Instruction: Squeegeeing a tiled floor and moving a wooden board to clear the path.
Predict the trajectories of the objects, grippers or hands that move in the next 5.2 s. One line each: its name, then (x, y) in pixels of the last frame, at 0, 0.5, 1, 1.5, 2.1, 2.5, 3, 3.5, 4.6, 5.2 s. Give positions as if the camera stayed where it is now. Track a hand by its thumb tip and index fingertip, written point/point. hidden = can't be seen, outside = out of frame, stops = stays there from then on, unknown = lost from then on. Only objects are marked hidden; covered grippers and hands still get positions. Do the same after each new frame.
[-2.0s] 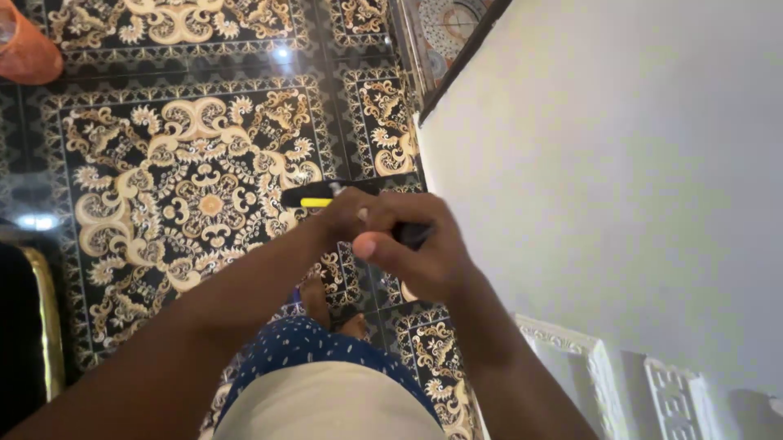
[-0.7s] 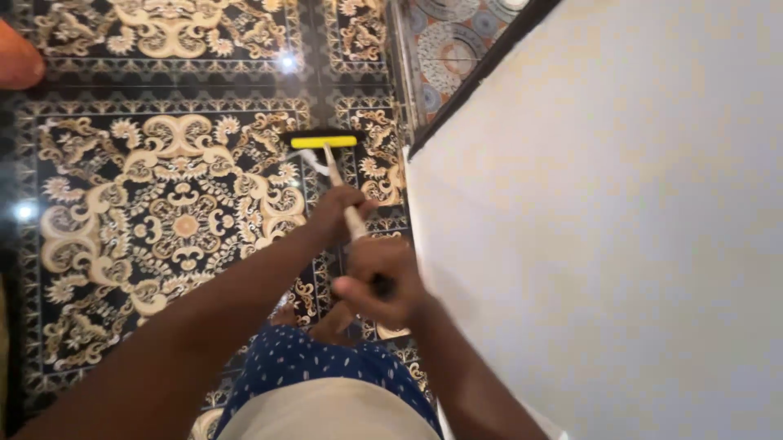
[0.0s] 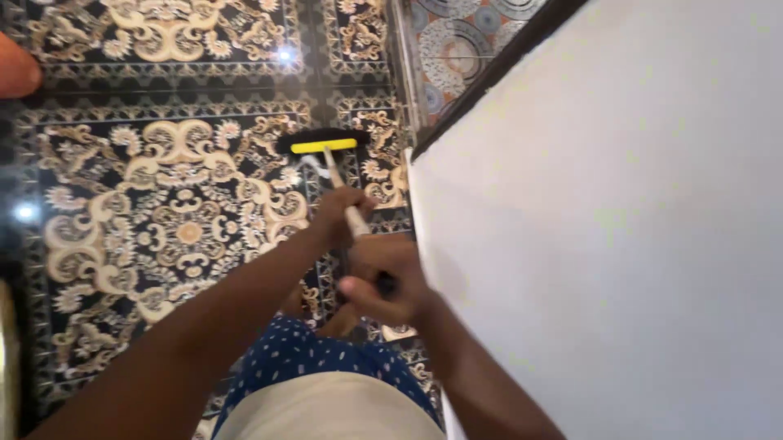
broom with yellow and black head: (335, 176) (344, 187) (347, 207) (355, 175) (352, 165) (342, 188) (340, 170) (320, 202) (282, 198) (264, 207)
left hand: (372, 205)/(358, 218) (383, 214)/(363, 222) (405, 213)/(390, 225) (398, 205)/(381, 212) (385, 202)/(375, 201) (399, 213)/(384, 217) (375, 212)/(355, 215) (364, 232)/(346, 237) (326, 218)/(307, 229) (300, 241)/(282, 249)
right hand: (346, 284)/(379, 288) (345, 274)/(378, 284) (413, 243)/(425, 268) (374, 276)/(407, 292) (348, 269)/(377, 274) (390, 265)/(426, 276) (328, 291)/(359, 298) (324, 294)/(371, 298) (288, 314)/(335, 312) (230, 345)/(270, 341)

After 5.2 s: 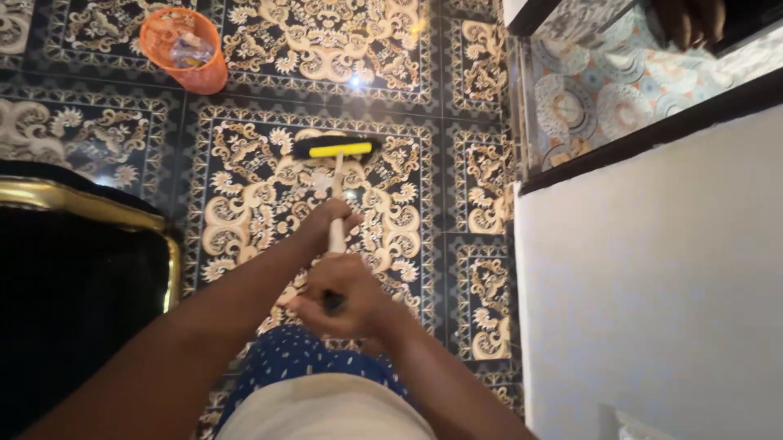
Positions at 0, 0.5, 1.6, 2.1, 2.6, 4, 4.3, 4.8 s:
broom with yellow and black head: (338, 183) (310, 202) (290, 178) (293, 162) (274, 171) (275, 173) (294, 154) (295, 174)
left hand: (362, 222)/(343, 227) (355, 248)/(344, 237) (337, 204)/(319, 216) (329, 208)/(319, 214) (323, 209)/(311, 215) (333, 205)/(311, 212) (339, 191)/(322, 198) (359, 202)/(341, 205)
right hand: (293, 306)/(328, 311) (304, 280)/(343, 291) (283, 277)/(322, 278) (260, 268)/(296, 276) (258, 249)/(301, 255) (272, 251)/(313, 270) (283, 250)/(318, 265) (298, 219)/(339, 241)

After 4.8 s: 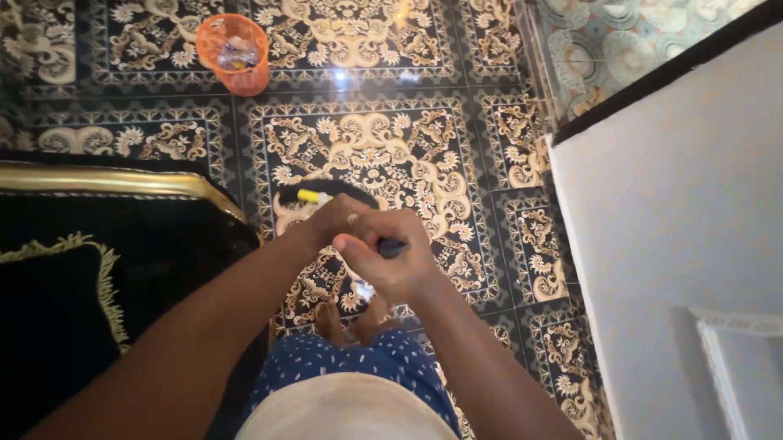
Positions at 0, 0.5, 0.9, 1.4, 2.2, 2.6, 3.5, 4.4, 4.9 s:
broom with yellow and black head: (323, 199) (339, 197) (329, 195) (331, 204) (347, 221) (359, 198) (345, 210) (346, 216) (357, 199)
left hand: (380, 220)/(362, 225) (381, 226)/(357, 234) (367, 237)/(353, 232) (374, 239)/(361, 245) (386, 257)/(373, 259) (386, 224)/(373, 234) (387, 233)/(365, 245) (379, 255)/(371, 249) (388, 235)/(369, 238)
right hand: (338, 243)/(377, 260) (336, 295)/(376, 309) (332, 264)/(368, 278) (344, 277)/(375, 297) (352, 283)/(384, 305) (353, 276)/(381, 295) (364, 284)/(396, 301) (355, 278)/(380, 294) (349, 311)/(380, 323)

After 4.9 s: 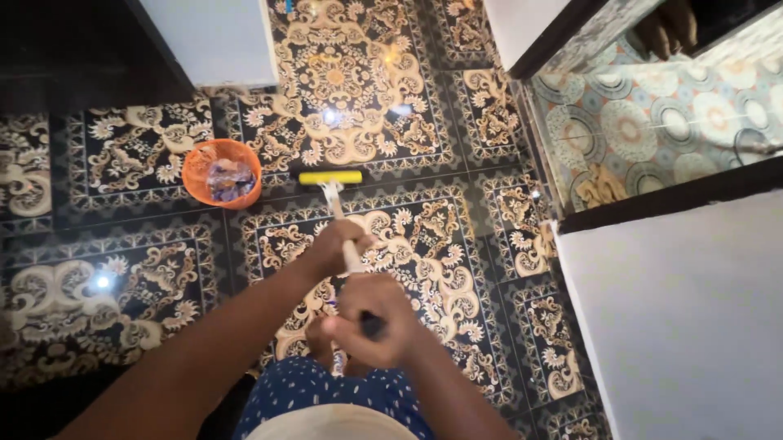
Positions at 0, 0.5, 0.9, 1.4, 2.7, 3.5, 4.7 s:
broom with yellow and black head: (338, 209) (331, 199) (315, 206) (322, 174) (352, 193) (354, 177) (378, 193)
left hand: (374, 242)/(356, 247) (357, 231)/(337, 238) (362, 238)/(350, 245) (351, 217)/(345, 215) (386, 223)/(367, 233) (386, 215)/(371, 219) (415, 227)/(394, 234)
right hand: (331, 324)/(365, 334) (286, 297)/(318, 301) (308, 283)/(342, 299) (300, 270)/(324, 276) (347, 253)/(376, 267) (357, 272)/(383, 285) (401, 277)/(432, 298)

